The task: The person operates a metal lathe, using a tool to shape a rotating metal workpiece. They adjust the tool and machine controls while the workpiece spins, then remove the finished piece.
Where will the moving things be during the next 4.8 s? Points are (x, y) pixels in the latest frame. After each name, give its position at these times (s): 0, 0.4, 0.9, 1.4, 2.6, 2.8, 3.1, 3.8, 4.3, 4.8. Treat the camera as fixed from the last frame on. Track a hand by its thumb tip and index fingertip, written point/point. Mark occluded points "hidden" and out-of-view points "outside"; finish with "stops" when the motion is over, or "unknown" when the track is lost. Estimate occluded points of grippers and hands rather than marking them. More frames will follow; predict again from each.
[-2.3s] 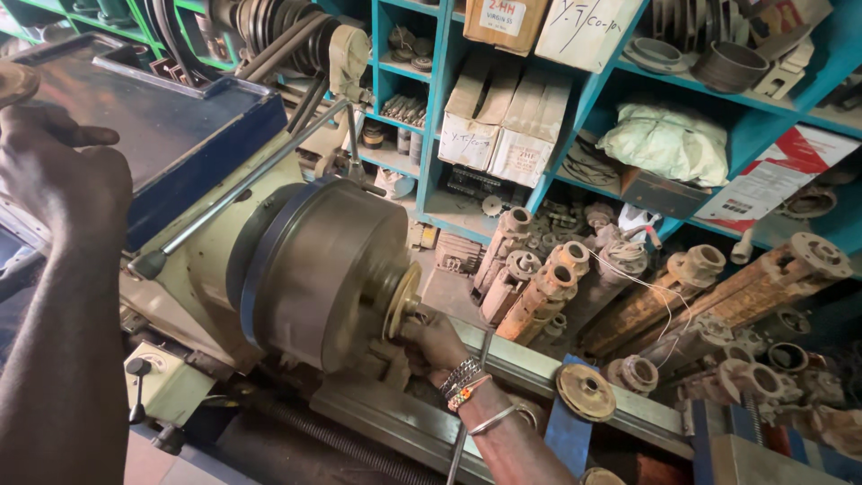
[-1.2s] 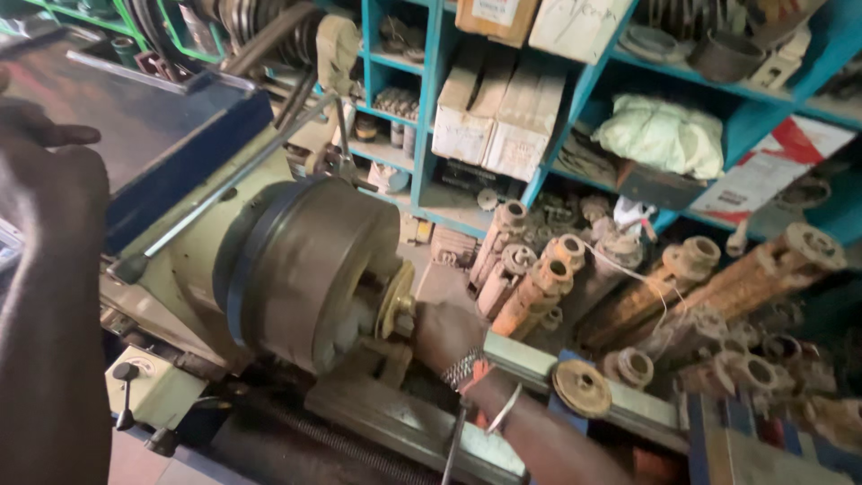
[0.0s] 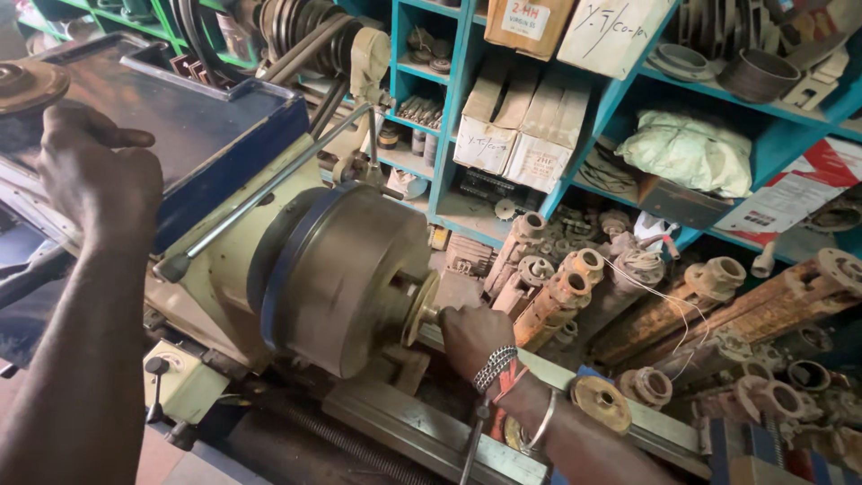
small metal scraper tool: (435, 313) (436, 316) (436, 315) (462, 341) (434, 331) (434, 332) (434, 332) (434, 331) (428, 322) (439, 327)
left hand: (106, 165)/(103, 132) (113, 160)/(105, 132) (112, 157)/(105, 135) (126, 159)/(111, 144) (118, 178)/(105, 146) (108, 162)/(103, 133) (144, 140)/(173, 141) (116, 164)/(125, 142) (125, 183)/(124, 156) (124, 176)/(117, 147)
right hand: (453, 324)/(456, 327) (450, 324)/(455, 328) (451, 329)/(454, 331) (471, 340)/(463, 357) (426, 342)/(435, 322) (435, 334)/(423, 336) (434, 334)/(421, 331) (428, 345)/(432, 330) (432, 337)/(423, 337) (446, 339)/(450, 325)

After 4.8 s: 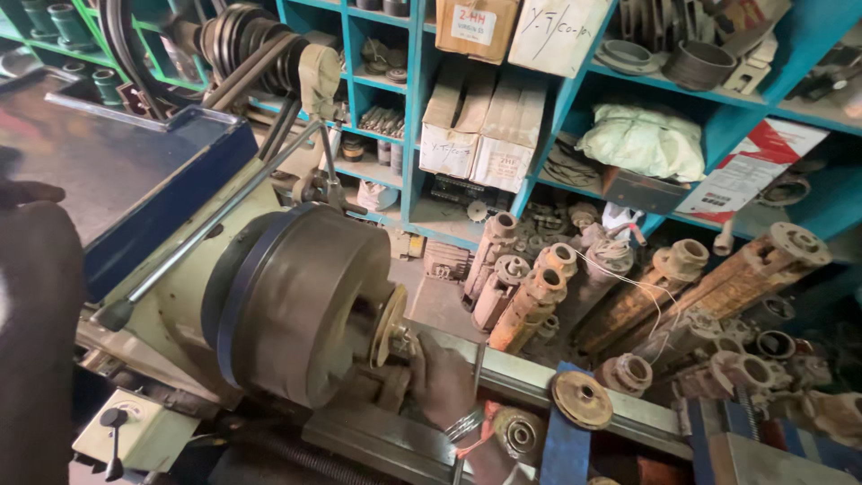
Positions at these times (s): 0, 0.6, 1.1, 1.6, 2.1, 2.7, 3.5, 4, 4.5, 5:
left hand: (45, 216)/(33, 185) (33, 224)/(9, 188) (5, 234)/outside (25, 231)/outside (27, 230)/(9, 200) (32, 223)/(23, 215) (19, 218)/(23, 202) (76, 220)/(71, 200) (76, 209)/(69, 196) (79, 205)/(71, 199)
right hand: (415, 350)/(418, 335) (409, 338)/(422, 334) (405, 333)/(409, 351) (407, 330)/(392, 344) (426, 359)/(420, 366) (421, 346)/(421, 341) (421, 354)/(421, 341) (409, 343)/(417, 340) (415, 334)/(421, 322) (418, 336)/(420, 330)

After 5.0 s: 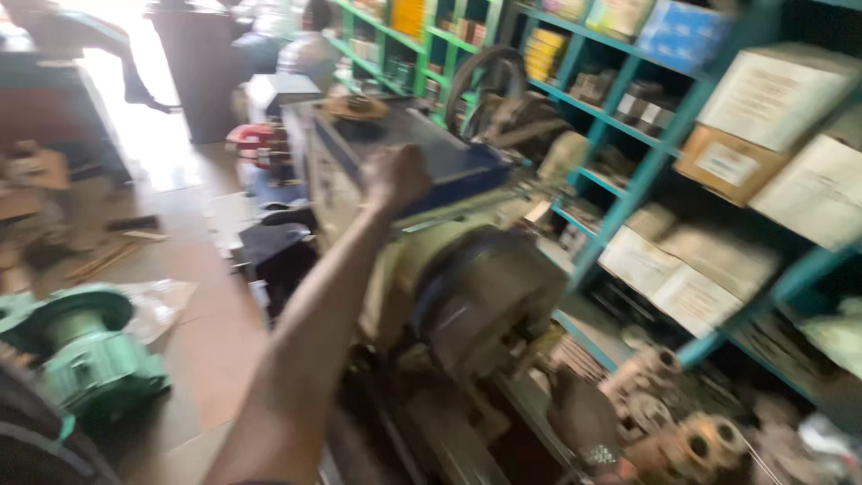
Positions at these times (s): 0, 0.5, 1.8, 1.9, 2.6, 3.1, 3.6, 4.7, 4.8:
small metal scraper tool: (544, 372) (542, 372) (536, 379) (537, 385) (546, 430) outside (472, 470) hidden hidden
left hand: (416, 173)/(412, 169) (411, 178)/(408, 165) (411, 177)/(412, 167) (411, 178)/(410, 167) (399, 175)/(405, 173) (362, 316)/(322, 288) (346, 332)/(324, 301) outside outside
right hand: (552, 382)/(554, 380) (550, 392)/(549, 388) (544, 382)/(532, 392) (544, 386)/(538, 399) (555, 446)/(535, 465) outside outside/(483, 480) outside outside

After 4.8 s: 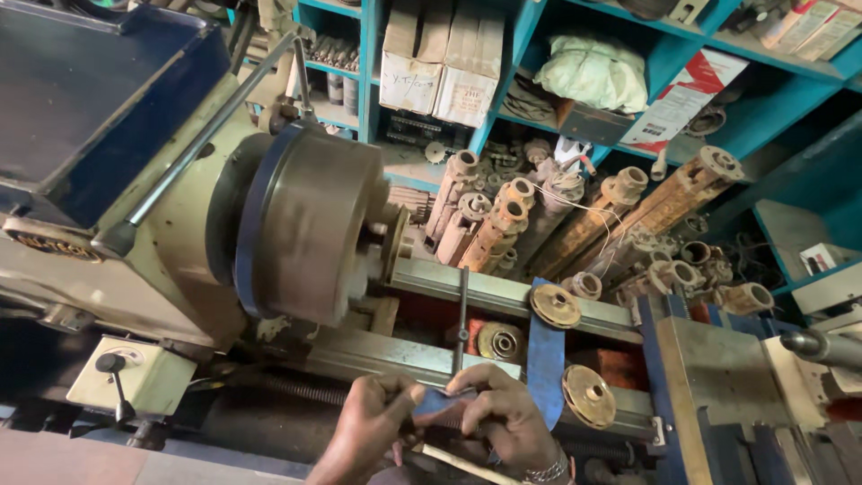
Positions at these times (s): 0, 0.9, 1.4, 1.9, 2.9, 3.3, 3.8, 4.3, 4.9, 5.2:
small piece of emery cloth: (442, 406) (448, 358) (427, 239) (424, 230) (421, 216) (423, 223) stops
left hand: (424, 391)/(425, 407) (451, 412)/(451, 392) (242, 360)/(229, 340) outside (13, 98)/(23, 72) outside/(10, 72) (12, 100)/(22, 67) (16, 101)/(23, 68) (21, 101)/(27, 68) outside
right hand: (463, 425)/(469, 432) (452, 363)/(450, 332) (421, 239)/(428, 240) (422, 229)/(423, 226) (422, 220)/(426, 228) (420, 222)/(426, 233) (420, 221)/(425, 232) (422, 220)/(428, 231) (417, 216)/(425, 236) (415, 217)/(417, 235)

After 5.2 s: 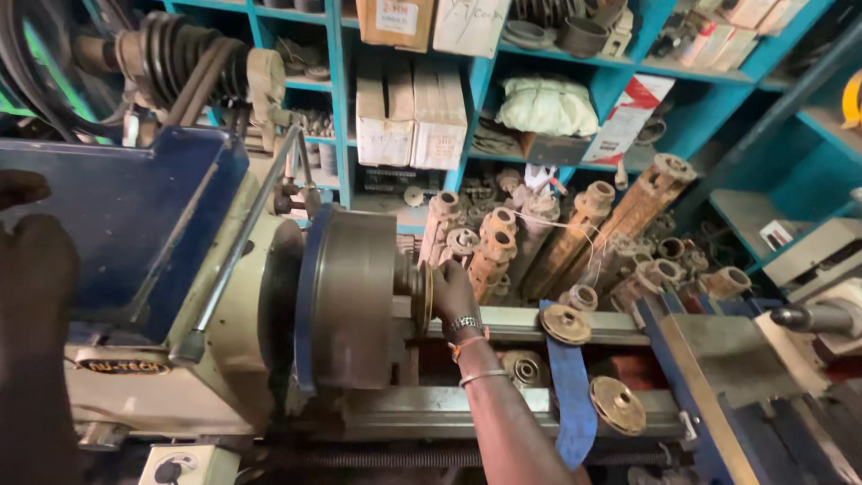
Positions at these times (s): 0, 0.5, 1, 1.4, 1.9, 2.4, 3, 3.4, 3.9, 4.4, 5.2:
small piece of emery cloth: (439, 271) (434, 264) (436, 267) (462, 274) (439, 279) (430, 276) (429, 268) (427, 277) (426, 277) (429, 302) (425, 279)
left hand: (41, 226)/(44, 192) (37, 236)/(40, 195) (44, 236)/(51, 204) (61, 240)/(59, 217) (64, 252)/(53, 233) (62, 251)/(70, 234) (51, 268)/(52, 236) (52, 273)/(58, 240) (64, 273)/(79, 237) (61, 274)/(76, 242) (63, 279)/(84, 245)
right hand: (429, 266)/(433, 282) (429, 263)/(435, 278) (432, 266)/(439, 272) (474, 255)/(468, 263) (436, 279)/(432, 274) (431, 275)/(439, 271) (428, 268)/(431, 269) (428, 271)/(433, 271) (425, 277)/(427, 282) (426, 300)/(431, 293) (426, 275)/(428, 273)

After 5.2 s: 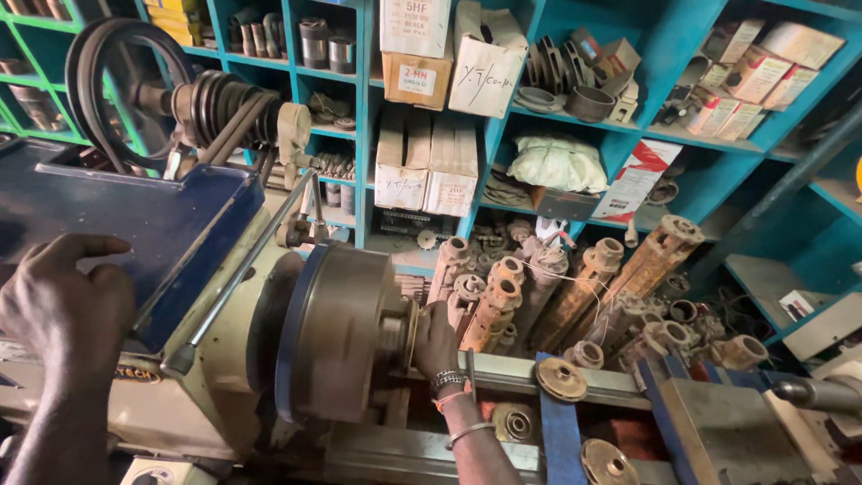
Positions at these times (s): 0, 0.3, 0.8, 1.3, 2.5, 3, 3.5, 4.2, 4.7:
small piece of emery cloth: (423, 317) (425, 316) (425, 314) (425, 314) (455, 327) (430, 347) (426, 318) stops
left hand: (95, 287)/(118, 258) (96, 284)/(120, 256) (98, 288)/(121, 255) (100, 280)/(122, 253) (97, 282)/(110, 267) (91, 281)/(107, 268) (92, 292)/(115, 268) (85, 301)/(111, 269) (85, 300)/(112, 269)
right hand: (424, 313)/(427, 311) (426, 313)/(427, 313) (426, 311)/(427, 313) (425, 312)/(425, 313) (464, 310)/(474, 306) (442, 330)/(437, 323) (427, 309)/(431, 316) stops

